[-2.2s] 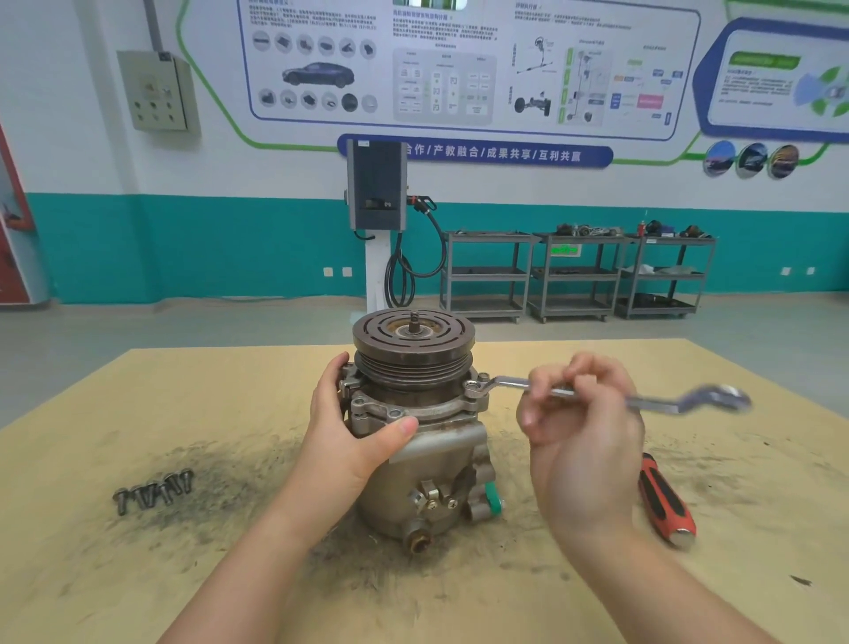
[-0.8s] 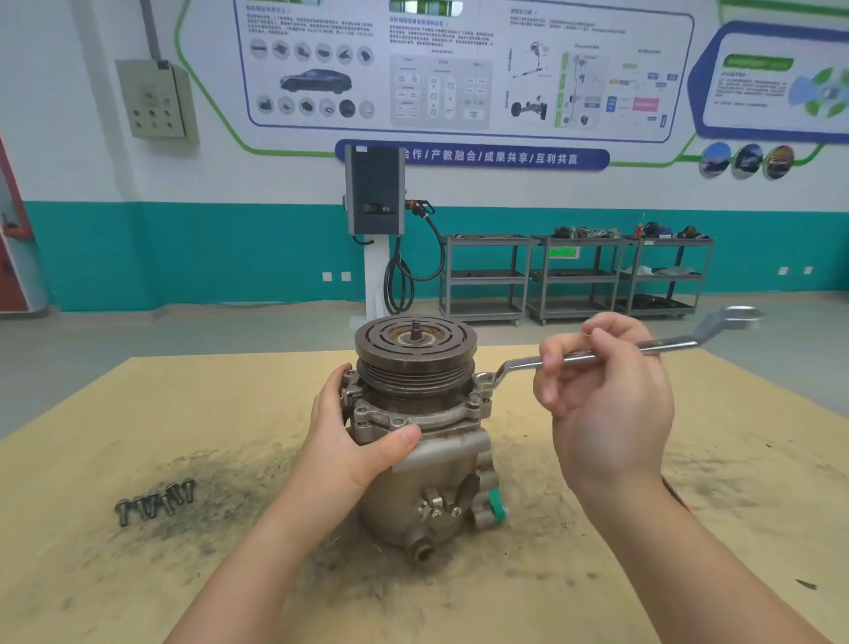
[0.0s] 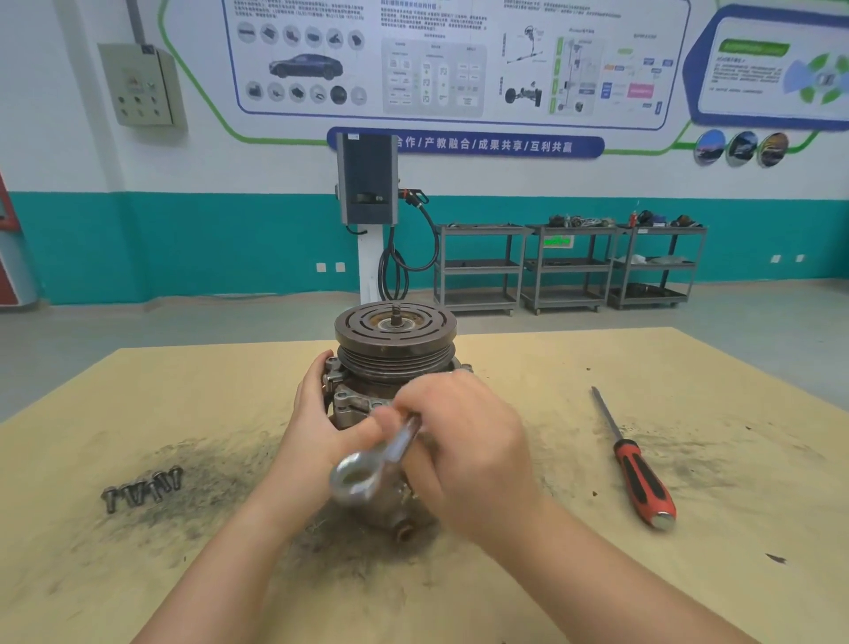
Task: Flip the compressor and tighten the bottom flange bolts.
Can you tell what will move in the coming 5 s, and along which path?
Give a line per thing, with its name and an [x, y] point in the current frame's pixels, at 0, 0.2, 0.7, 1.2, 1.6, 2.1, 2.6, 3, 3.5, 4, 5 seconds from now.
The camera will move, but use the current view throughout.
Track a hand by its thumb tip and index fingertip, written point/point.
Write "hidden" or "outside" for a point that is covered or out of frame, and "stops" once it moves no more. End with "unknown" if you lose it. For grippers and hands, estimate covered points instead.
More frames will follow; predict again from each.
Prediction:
silver offset ring wrench: [402, 441] [621, 339] [542, 346] [457, 438] [542, 348] [539, 426] [567, 365] [599, 399] [572, 365] [580, 357] [543, 352]
metal compressor with pulley: [395, 405] [401, 419] stops
left hand: [408, 413]/[343, 345] [395, 419]/[337, 340] [390, 414]/[336, 335] [395, 419]/[342, 339] [386, 415]/[342, 341] [395, 418]/[348, 340] [392, 413]/[342, 339] stops
right hand: [399, 393]/[402, 402] [587, 308]/[576, 308] [529, 332]/[533, 317] [424, 394]/[411, 390] [518, 345]/[523, 322] [478, 371]/[437, 381] [541, 349]/[532, 353] [555, 353]/[522, 369] [543, 346]/[532, 356] [542, 337]/[529, 347] [528, 340]/[509, 335]

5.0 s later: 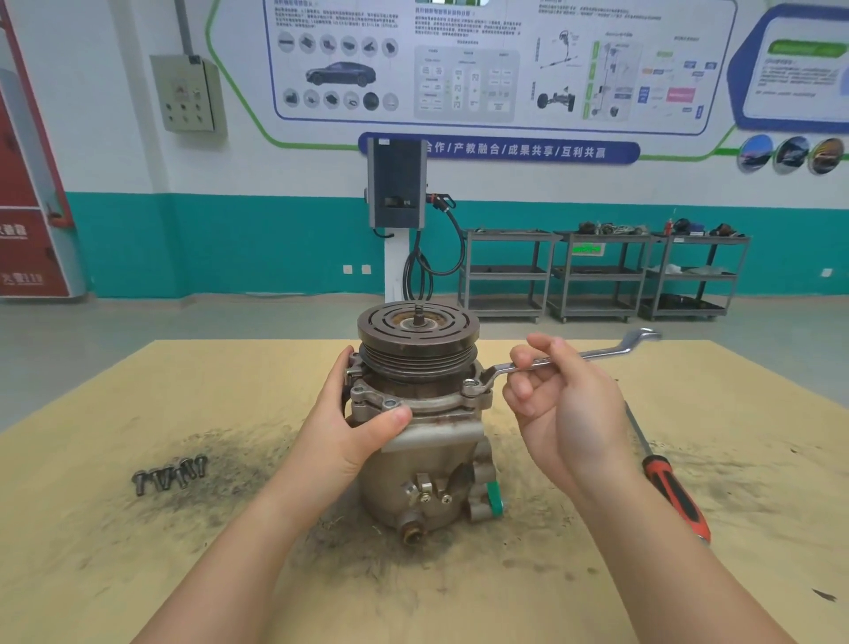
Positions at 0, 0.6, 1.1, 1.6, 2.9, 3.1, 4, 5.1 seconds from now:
silver offset ring wrench: [570, 359] [626, 369] [577, 359] [612, 357] [556, 353] [607, 385] [578, 357] [592, 383]
right hand: [554, 346]/[534, 340] [576, 334]/[540, 335] [549, 346]/[535, 345] [562, 340]/[562, 336] [536, 337]/[544, 349] [567, 353]/[549, 376] [545, 343]/[541, 341] [552, 368]/[552, 358]

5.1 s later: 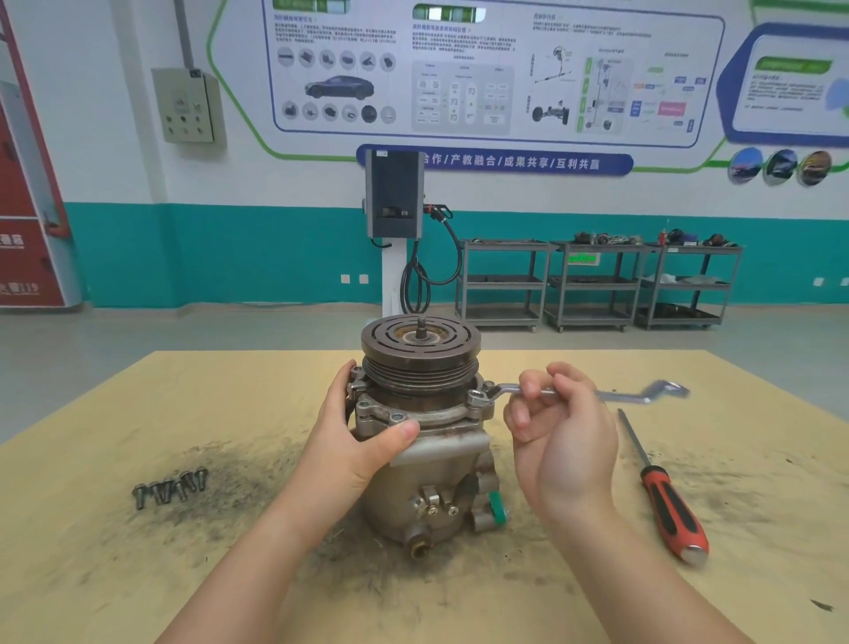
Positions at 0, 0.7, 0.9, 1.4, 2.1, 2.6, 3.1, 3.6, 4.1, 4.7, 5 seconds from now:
silver offset ring wrench: [590, 394] [601, 367] [561, 407] [559, 412] [575, 391] [586, 378] [568, 372] [571, 373] [562, 376] [549, 373] [620, 451]
steel flange bolt: hidden hidden hidden hidden [451, 399] [458, 409] [455, 413] [453, 415] [451, 414] [502, 386] [502, 386]
left hand: [417, 428]/[364, 351] [446, 421]/[365, 362] [251, 399]/[269, 396] [196, 457]/[218, 440] [424, 398]/[425, 379] [428, 403]/[438, 389] [428, 405]/[439, 387] [420, 403]/[430, 385] [416, 398]/[429, 381] [461, 443]/[380, 355] [491, 444]/[382, 386]
right hand: [551, 380]/[551, 370] [602, 336]/[595, 336] [559, 377]/[530, 378] [544, 398]/[538, 382] [573, 378]/[575, 375] [576, 361]/[594, 348] [579, 341]/[574, 346] [585, 347]/[573, 351] [575, 351]/[563, 355] [544, 353]/[550, 343] [585, 420]/[567, 411]

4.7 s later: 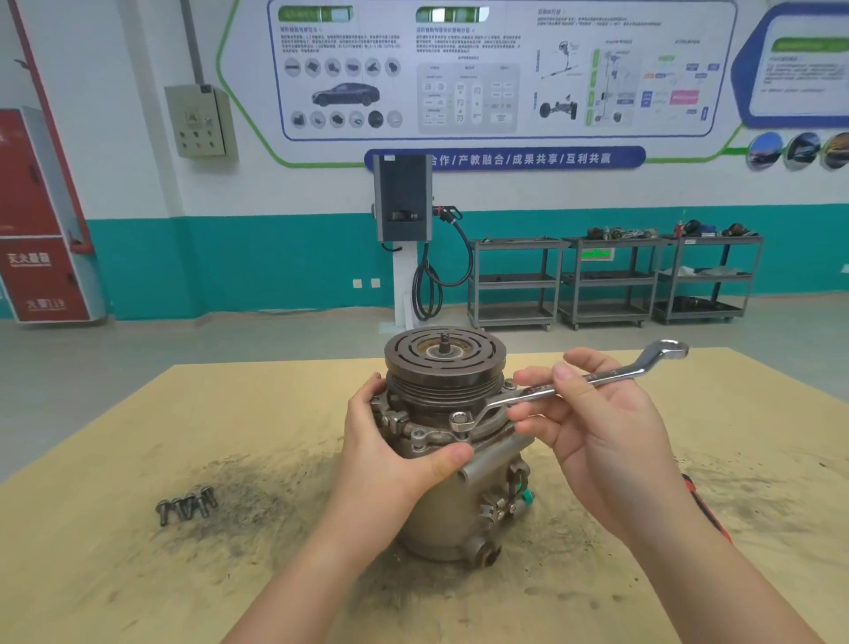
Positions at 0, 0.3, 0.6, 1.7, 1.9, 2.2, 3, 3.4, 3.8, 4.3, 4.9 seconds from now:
silver offset ring wrench: [564, 386] [640, 474] [601, 466] [658, 379] [616, 385] [625, 389] [614, 385] [651, 484] [500, 488] [592, 380] [417, 515]
metal compressor with pulley: [448, 447] [453, 449] [451, 450] [455, 450] [455, 451] [455, 451] [456, 449] [455, 450] [449, 446] [455, 450] [449, 429]
left hand: [476, 460]/[391, 370] [506, 462]/[394, 401] [488, 473]/[369, 379] [492, 486]/[386, 387] [493, 487]/[386, 390] [492, 484]/[387, 389] [501, 467]/[373, 381] [496, 475]/[380, 384] [487, 464]/[383, 381] [484, 470]/[377, 377] [440, 462]/[385, 391]
right hand: [557, 366]/[563, 355] [602, 441]/[583, 432] [550, 410]/[510, 409] [651, 363]/[644, 353] [610, 376]/[609, 372] [618, 364]/[608, 375] [609, 375]/[606, 369] [623, 434]/[593, 442] [469, 432]/[456, 419] [582, 371]/[591, 368] [421, 473]/[412, 471]

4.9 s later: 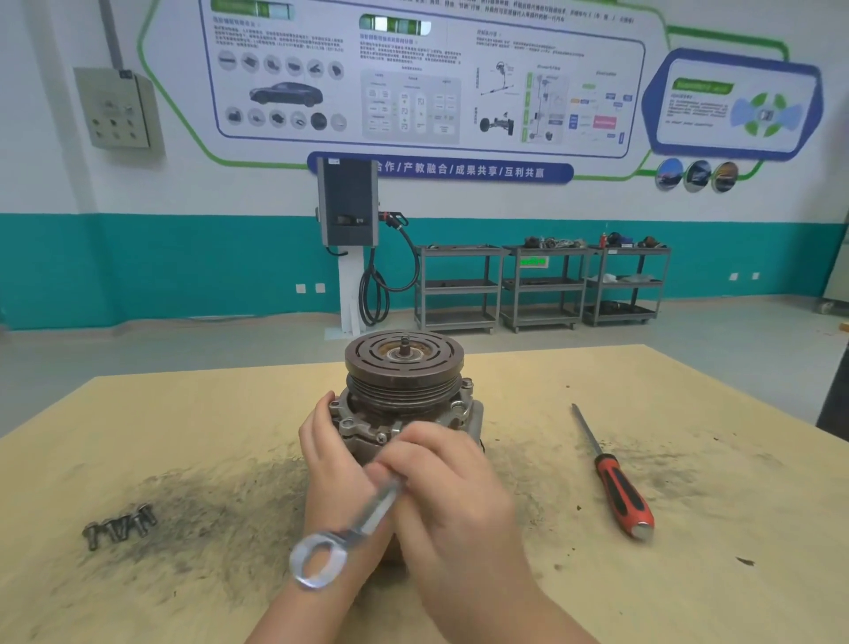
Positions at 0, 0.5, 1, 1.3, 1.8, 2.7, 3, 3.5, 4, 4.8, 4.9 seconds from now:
silver offset ring wrench: [381, 502] [570, 373] [542, 390] [469, 525] [584, 383] [621, 400] [549, 379] [592, 458] [569, 383] [615, 402] [584, 385]
metal compressor with pulley: [405, 425] [408, 446] stops
left hand: [399, 454]/[342, 390] [443, 460]/[336, 381] [442, 464]/[333, 380] stops
right hand: [384, 462]/[375, 462] [552, 365]/[552, 357] [537, 381]/[540, 379] [433, 468]/[418, 467] [551, 371]/[556, 361] [587, 373]/[591, 362] [541, 373]/[544, 368] [529, 420]/[529, 420] [563, 364]/[556, 377] [589, 366]/[555, 396] [569, 364]/[559, 384]

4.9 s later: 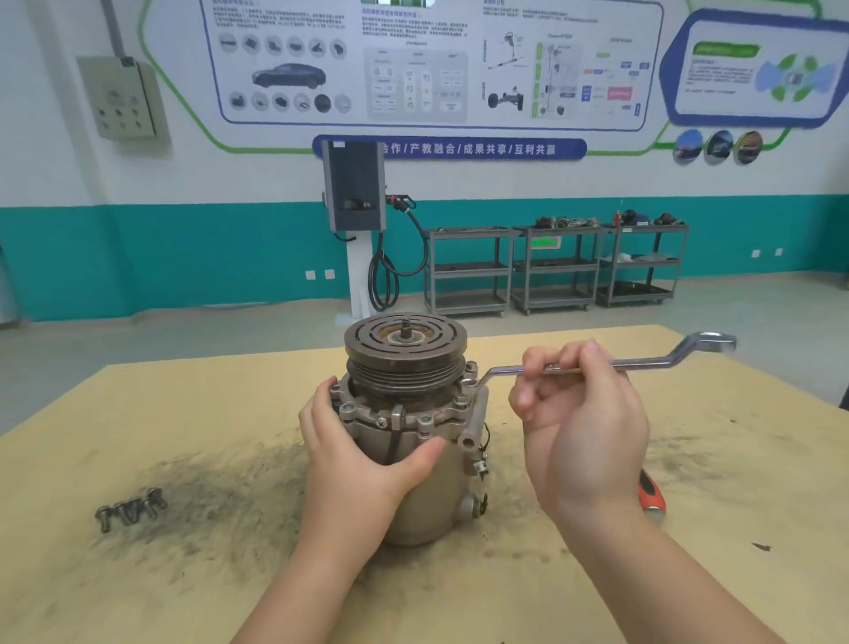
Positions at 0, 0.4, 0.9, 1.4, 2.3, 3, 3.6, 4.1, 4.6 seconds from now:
silver offset ring wrench: [590, 367] [570, 383] [620, 393] [568, 381] [576, 384] [574, 362] [431, 509] [569, 359] [476, 510]
left hand: [439, 452]/[339, 366] [441, 451]/[338, 367] [441, 452]/[340, 368] [440, 449]/[337, 365] [441, 449]/[339, 366] [444, 448]/[338, 366] [414, 447]/[341, 377] [439, 452]/[336, 367] [424, 453]/[338, 373]
right hand: [575, 344]/[563, 366] [568, 357]/[565, 386] [580, 349]/[532, 383] [552, 365]/[558, 385] [553, 366]/[557, 389] [542, 349]/[543, 362] [396, 459]/[399, 455] [548, 350]/[549, 362] [439, 443]/[426, 454]

